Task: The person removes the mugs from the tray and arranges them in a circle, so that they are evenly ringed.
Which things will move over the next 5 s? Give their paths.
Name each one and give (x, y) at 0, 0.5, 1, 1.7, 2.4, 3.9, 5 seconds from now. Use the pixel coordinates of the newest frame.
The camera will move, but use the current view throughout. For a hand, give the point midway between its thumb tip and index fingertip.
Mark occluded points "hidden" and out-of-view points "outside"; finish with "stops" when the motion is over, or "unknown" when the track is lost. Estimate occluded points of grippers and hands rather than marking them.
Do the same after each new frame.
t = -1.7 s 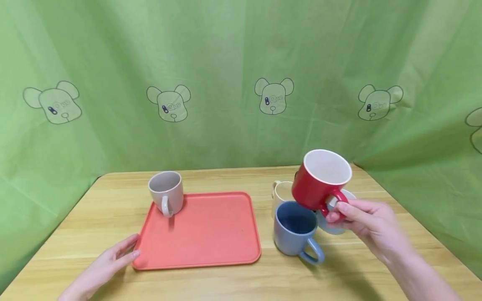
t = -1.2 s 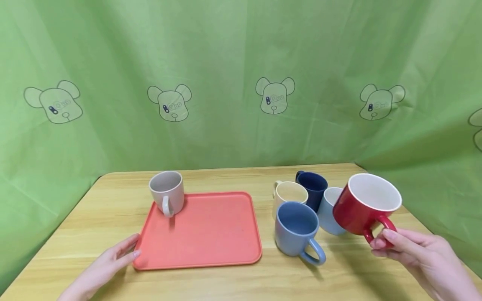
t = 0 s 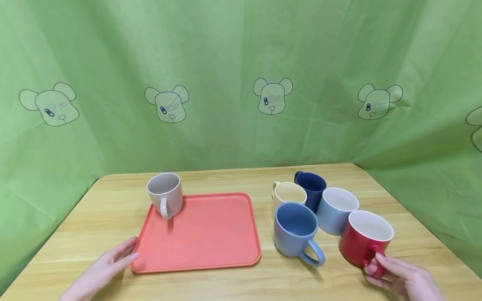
right hand: (379, 254) (378, 254) (378, 257) (374, 211) (270, 162) (173, 211) (182, 212)

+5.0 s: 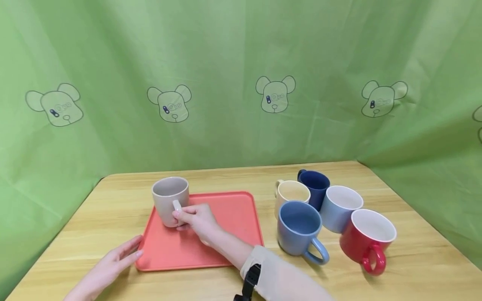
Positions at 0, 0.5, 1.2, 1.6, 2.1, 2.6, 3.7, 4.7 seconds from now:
gray mug: (171, 201) (183, 198) (234, 200) (278, 192) (321, 195) (348, 202) (351, 235) (342, 245)
right hand: (185, 211) (203, 217) (262, 221) (310, 223) (358, 230) (386, 237) (380, 268) (366, 274)

